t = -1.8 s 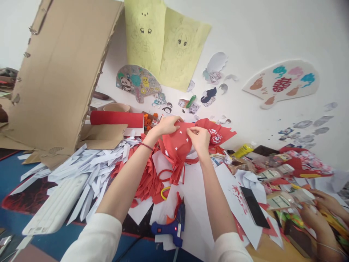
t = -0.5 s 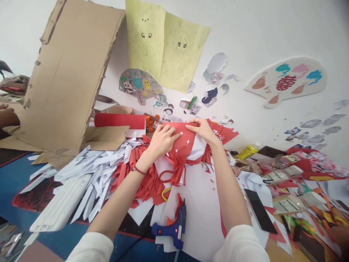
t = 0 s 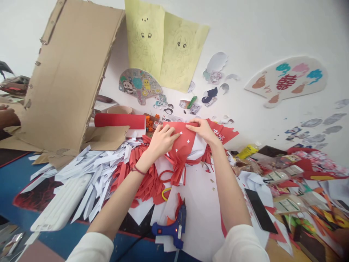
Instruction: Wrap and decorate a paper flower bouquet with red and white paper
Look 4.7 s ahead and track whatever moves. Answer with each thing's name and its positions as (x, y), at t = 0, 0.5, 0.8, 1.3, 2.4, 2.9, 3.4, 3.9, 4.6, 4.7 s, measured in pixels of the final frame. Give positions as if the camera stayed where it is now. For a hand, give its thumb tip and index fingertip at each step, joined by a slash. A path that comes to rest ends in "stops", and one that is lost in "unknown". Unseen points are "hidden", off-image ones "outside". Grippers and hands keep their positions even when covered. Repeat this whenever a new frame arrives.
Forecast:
left hand: (173, 137)/(180, 134) (173, 137)/(181, 134) (172, 136)/(180, 134) (170, 124)/(176, 119) (182, 199)/(188, 195) (168, 243)/(168, 222) (172, 236)/(172, 216) (177, 233)/(176, 214) (175, 230)/(178, 221) (175, 230)/(178, 222)
right hand: (187, 125)/(188, 125) (183, 132)/(188, 124) (182, 132)/(189, 125) (182, 132)/(189, 125) (282, 195)/(271, 183) (252, 255)/(251, 260) (241, 242)/(231, 225) (240, 239)/(236, 231) (232, 226)/(227, 225) (232, 227)/(227, 224)

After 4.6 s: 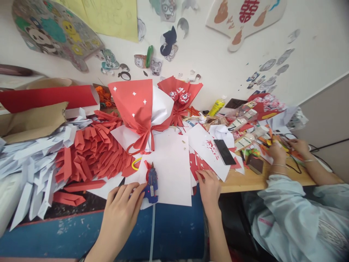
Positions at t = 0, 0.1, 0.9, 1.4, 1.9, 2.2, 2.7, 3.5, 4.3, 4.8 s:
tiny white star sticker: hidden hidden (187, 176) (176, 177) (173, 179) (173, 181) (172, 180) (172, 179) (174, 175) (172, 150)
left hand: (142, 193)/(146, 185) (142, 193)/(146, 185) (172, 181)/(176, 178) (175, 176)/(174, 179) (173, 178)/(170, 183) (171, 180)/(169, 184) (169, 179)/(169, 184) (170, 180)/(170, 183) (172, 174)/(171, 177) (171, 149)/(170, 153)
right hand: (199, 172)/(197, 172) (199, 172)/(196, 171) (189, 172)/(186, 179) (178, 175)/(175, 179) (176, 181)/(174, 180) (176, 182)/(175, 184) (175, 182)/(175, 184) (175, 181)/(174, 182) (175, 176)/(176, 178) (174, 153)/(173, 151)

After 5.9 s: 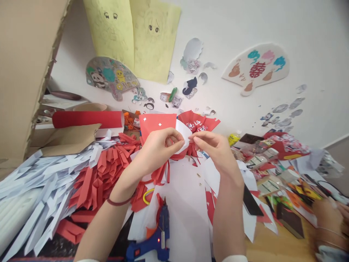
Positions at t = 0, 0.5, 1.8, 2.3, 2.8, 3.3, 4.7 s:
tiny white star sticker: (190, 138) (186, 139) (184, 140) (195, 131) (199, 135) (194, 137) (197, 143)
right hand: (194, 139)/(192, 139) (186, 142)/(186, 141) (186, 141)/(185, 142) (196, 134)/(196, 134) (199, 137)/(198, 139) (196, 139)/(194, 140) (195, 146)/(195, 147)

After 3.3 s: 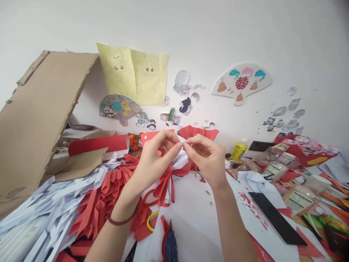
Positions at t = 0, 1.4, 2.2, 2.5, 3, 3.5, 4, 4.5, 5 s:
tiny white star sticker: (183, 143) (183, 147) (188, 154) (186, 156) (171, 170) (154, 202) (144, 214) (173, 171) (183, 165)
left hand: (183, 144)/(179, 146) (185, 146)/(181, 150) (190, 154)/(186, 156) (186, 154)/(182, 156) (177, 167)/(164, 166) (155, 193)/(144, 193) (147, 199)/(136, 208) (175, 167)/(170, 169) (187, 162)/(180, 167)
right hand: (185, 145)/(184, 147) (182, 151)/(183, 152) (187, 157)/(186, 158) (186, 159)/(185, 160) (177, 173)/(176, 174) (161, 201)/(159, 210) (155, 208)/(152, 223) (176, 176)/(175, 179) (185, 168)/(185, 170)

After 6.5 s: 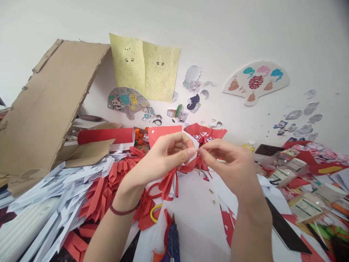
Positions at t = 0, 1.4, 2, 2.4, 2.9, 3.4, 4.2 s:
tiny white star sticker: (200, 149) (199, 147) (187, 175) (184, 177) stops
left hand: (203, 152)/(194, 155) (170, 160)/(171, 165) (182, 175)/(181, 178) (186, 181)/(182, 184) (182, 179)/(179, 184) stops
right hand: (201, 152)/(201, 154) (202, 148)/(202, 149) (190, 177)/(191, 179) (188, 180)/(187, 181) stops

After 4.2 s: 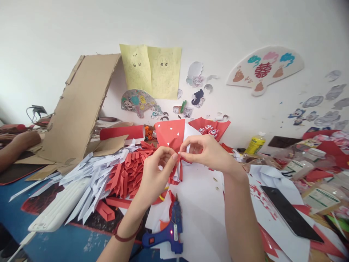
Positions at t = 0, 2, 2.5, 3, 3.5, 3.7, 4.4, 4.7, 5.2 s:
blue hot glue gun: (171, 229) hidden hidden hidden (126, 216) (159, 224) (182, 225) stops
tiny white star sticker: (179, 154) (146, 171) (145, 172) (145, 172) (153, 159) (164, 140) (183, 126) (182, 120) (179, 119)
right hand: (181, 155)/(182, 156) (153, 170)/(148, 175) (153, 171)/(147, 177) (154, 173)/(148, 177) (162, 162)/(155, 160) (170, 141)/(167, 141) (183, 127)/(185, 129) (182, 123)/(184, 123) (181, 121)/(182, 121)

